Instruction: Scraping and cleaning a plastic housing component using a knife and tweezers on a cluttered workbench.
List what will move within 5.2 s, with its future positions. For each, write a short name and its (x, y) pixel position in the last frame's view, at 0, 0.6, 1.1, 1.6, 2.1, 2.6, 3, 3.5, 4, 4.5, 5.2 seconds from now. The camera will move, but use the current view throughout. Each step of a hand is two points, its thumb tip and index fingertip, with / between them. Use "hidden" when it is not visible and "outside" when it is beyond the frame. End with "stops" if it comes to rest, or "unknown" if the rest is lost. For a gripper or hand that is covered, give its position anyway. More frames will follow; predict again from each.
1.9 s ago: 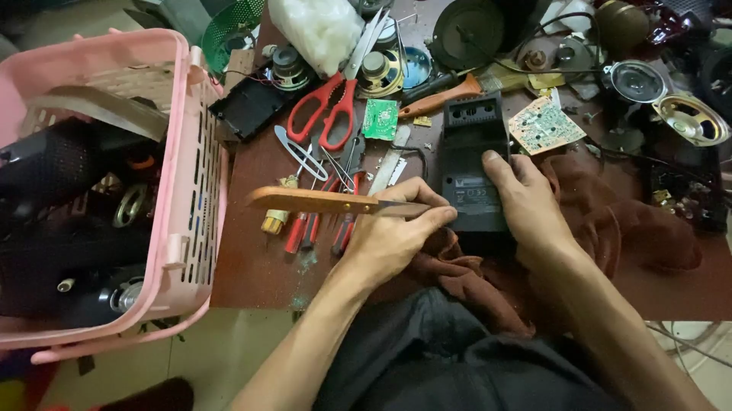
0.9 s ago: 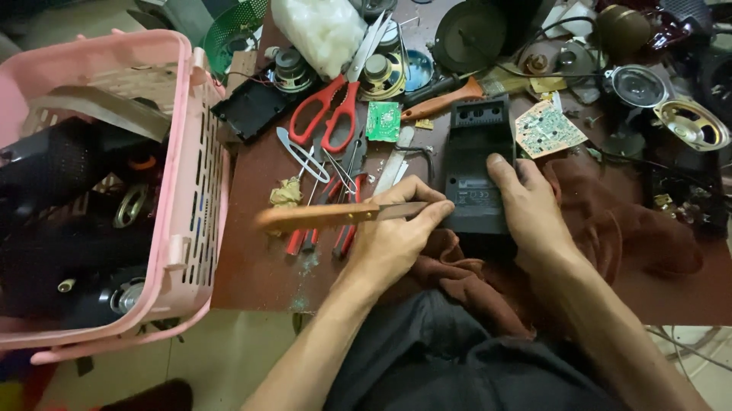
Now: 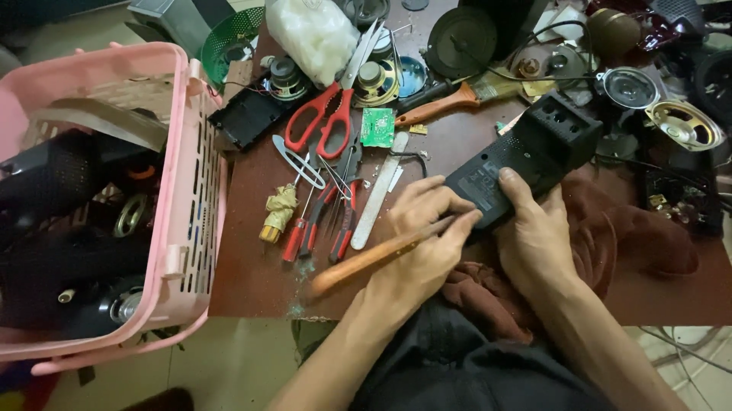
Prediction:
wooden-handled knife: (389, 250) (403, 269) (402, 272) (389, 222) (388, 231) (341, 255) (312, 256) (320, 266) (324, 265) (322, 265) (289, 267)
black plastic housing: (523, 162) (525, 160) (526, 161) (529, 160) (525, 160) (533, 137) (480, 161) (484, 163) (493, 159) (483, 162) (481, 146)
left hand: (475, 206)/(470, 213) (481, 211)/(473, 209) (484, 211)/(476, 217) (489, 211)/(480, 209) (481, 208)/(476, 211) (427, 199)/(421, 198) (395, 192)/(393, 196) (406, 197)/(397, 197) (408, 198)/(397, 197) (407, 200)/(398, 199) (375, 190)/(372, 190)
right hand: (499, 169)/(520, 161) (499, 167)/(520, 159) (506, 171)/(526, 163) (504, 164)/(521, 166) (503, 167)/(517, 168) (516, 161)/(542, 123) (494, 186)/(485, 156) (497, 207)/(483, 157) (458, 209)/(484, 183) (470, 215)/(487, 188) (482, 195)/(556, 154)

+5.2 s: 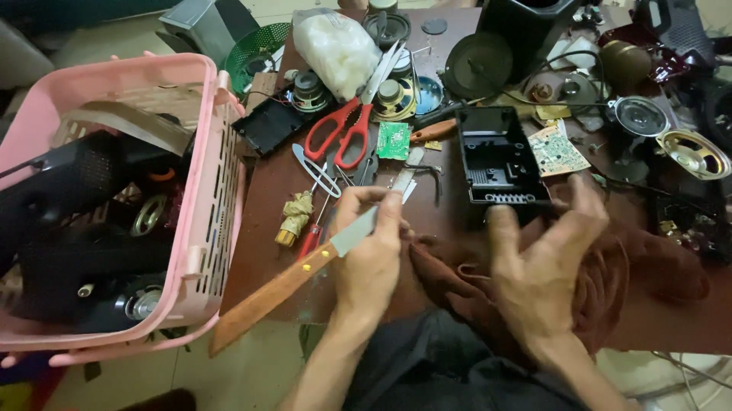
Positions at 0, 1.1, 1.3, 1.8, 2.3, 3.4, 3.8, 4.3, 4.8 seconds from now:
wooden-handled knife: (305, 269) (301, 162) (310, 171) stops
black plastic housing: (499, 163) (485, 207) (483, 195) stops
metal tweezers: hidden hidden hidden hidden (287, 148) (315, 132) (324, 126) (274, 215) (307, 206)
left hand: (395, 199)/(391, 199) (360, 101)/(368, 103) (375, 104)/(387, 106) (365, 157)/(353, 157) (321, 145)/(323, 147) (335, 69)/(342, 95) (348, 114)/(367, 142) (261, 194)/(303, 202) (307, 188)/(333, 202)
right hand: (500, 210)/(573, 175) (544, 252)/(562, 163) (540, 234)/(574, 155) (467, 220)/(476, 203) (351, 153)/(343, 165) (357, 122)/(363, 132) (390, 194)/(397, 169) (365, 227)/(358, 225) (398, 194)/(391, 222)

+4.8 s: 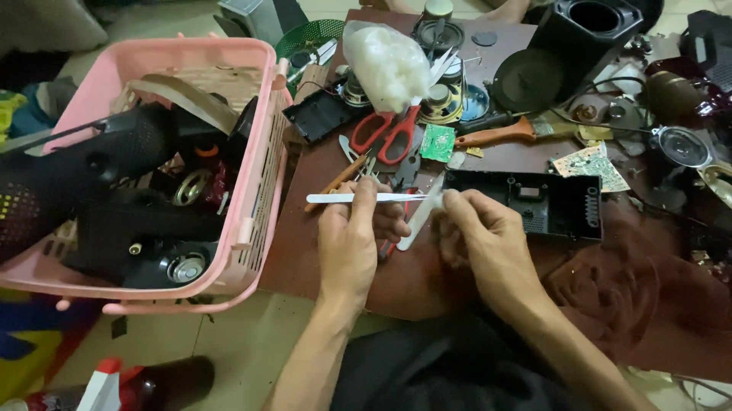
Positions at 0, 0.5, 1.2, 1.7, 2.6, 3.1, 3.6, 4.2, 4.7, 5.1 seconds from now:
metal tweezers: (364, 198) (378, 197) (345, 197) (296, 192) (319, 196) (317, 220) (299, 206) (278, 232) (251, 296) (243, 310)
pink basket of speaker parts: (154, 171) (154, 171) (154, 171) (154, 171) (154, 171) (154, 171) (154, 171) (145, 172) (100, 186) (85, 224)
small cotton wad: (438, 200) (446, 205) (411, 196) (350, 183) (365, 181) (290, 182) (260, 172) (234, 197) hidden hidden
left hand: (367, 180)/(387, 196) (381, 181)/(400, 199) (355, 185)/(370, 195) (316, 174)/(329, 185) (337, 176)/(361, 184) (318, 195)/(308, 176) (214, 210)/(138, 177) (106, 253)/(63, 278) (74, 264)/(51, 260) (207, 326)/(211, 321)
right hand: (449, 195)/(439, 222) (458, 196)/(449, 215) (423, 185)/(421, 194) (363, 181)/(363, 178) (373, 182)/(371, 178) (309, 211)/(332, 230) (310, 218)/(315, 231) (292, 246)/(297, 255) (274, 311)/(276, 318) (273, 325)/(281, 334)

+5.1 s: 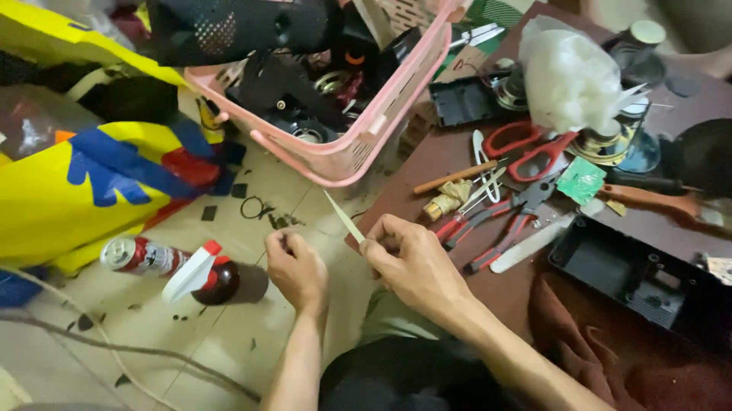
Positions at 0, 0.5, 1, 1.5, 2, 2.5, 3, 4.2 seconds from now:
metal tweezers: (349, 224) (382, 203) (403, 187) (413, 183) (461, 179) (483, 170) (490, 146) (548, 102)
plastic bag of cotton: (570, 78) (570, 78) (570, 78) (570, 78) (570, 78) (570, 78) (570, 78) (539, 65)
left hand: (291, 234)/(293, 232) (343, 204)/(340, 199) (396, 200)/(404, 188) (398, 202)/(400, 190) (390, 199)/(385, 188) (427, 183)/(454, 147) (483, 153)/(503, 136) (561, 111)/(523, 107)
right hand: (369, 249)/(371, 261) (394, 233)/(393, 242) (409, 217)/(408, 225) (419, 217)/(414, 226) (459, 208)/(454, 202) (483, 197)/(482, 197) (548, 142)/(530, 155) (554, 156)/(545, 177)

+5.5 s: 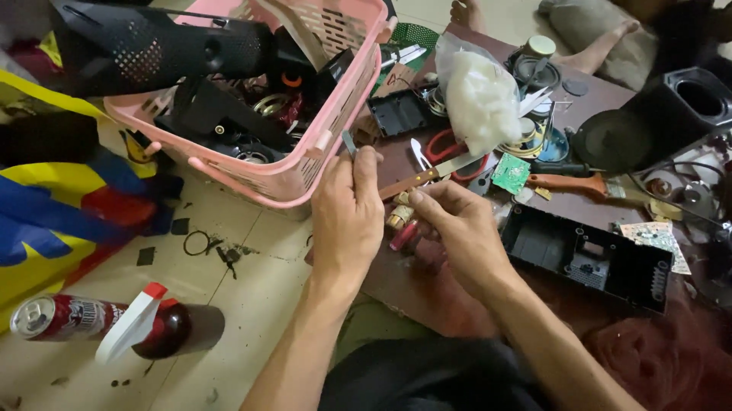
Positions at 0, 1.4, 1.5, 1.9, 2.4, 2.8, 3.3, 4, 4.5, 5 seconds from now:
metal tweezers: (352, 150) (494, 126) (497, 128) (473, 150) (433, 186) (409, 192) (415, 192) (423, 190) (395, 165) (375, 169)
small cotton wad: hidden hidden hidden hidden (464, 200) (452, 210) (466, 205) (449, 206) (447, 209) (443, 210)
left hand: (365, 152)/(380, 164) (499, 136)/(475, 143) (501, 140)/(476, 149) (497, 127)/(466, 138) (462, 187)/(443, 224) (450, 207)/(447, 209) (454, 198)/(450, 206) (432, 210)/(448, 202) (411, 172)/(424, 174) (389, 187)/(392, 167)
right hand: (416, 198)/(413, 201) (494, 161)/(489, 169) (501, 166)/(495, 172) (488, 181)/(484, 191) (467, 206)/(471, 203) (451, 220)/(457, 194) (471, 207)/(469, 202) (465, 209)/(459, 207) (460, 207)/(450, 207) (456, 206)/(449, 207)

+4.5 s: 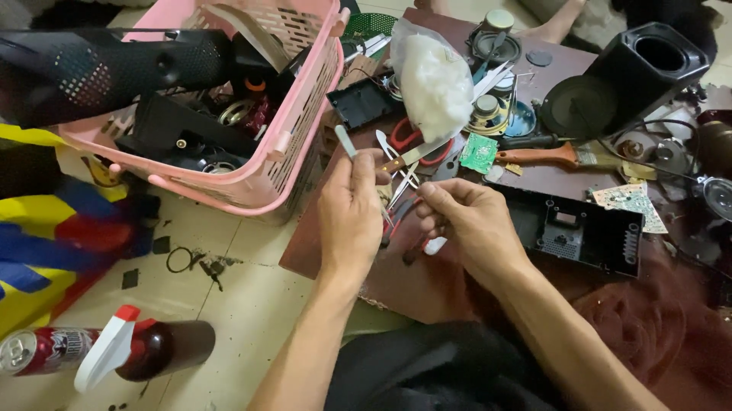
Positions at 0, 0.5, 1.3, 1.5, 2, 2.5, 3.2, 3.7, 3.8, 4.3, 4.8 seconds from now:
metal tweezers: (352, 153) (333, 159) (353, 166) (354, 166) (353, 173) (355, 173) (356, 163) (326, 187) (306, 199) (266, 246) (257, 266)
small cotton wad: (416, 191) (412, 193) (406, 196) (406, 195) (416, 188) (411, 189) hidden hidden hidden (217, 222) (212, 248)
brown spray bottle with white trigger: (148, 349) (148, 349) (148, 349) (148, 349) (148, 349) (148, 349) (148, 349) (148, 349) (148, 349) (148, 349) (148, 333)
left hand: (367, 157)/(385, 158) (349, 176)/(353, 155) (368, 171)/(370, 163) (371, 170)/(370, 162) (368, 174)/(367, 171) (369, 174)/(364, 174) (379, 168)/(372, 172) (324, 199)/(324, 195) (303, 204)/(305, 202) (230, 310)/(222, 318) (192, 294)/(111, 351)
right hand: (428, 187)/(420, 189) (424, 187)/(419, 189) (413, 198)/(410, 191) (410, 200)/(405, 188) (420, 193)/(416, 183) (417, 194)/(424, 182) (411, 188)/(422, 180) (337, 168)/(342, 191) (319, 201)/(320, 206) (287, 256)/(275, 241) (287, 275)/(274, 276)

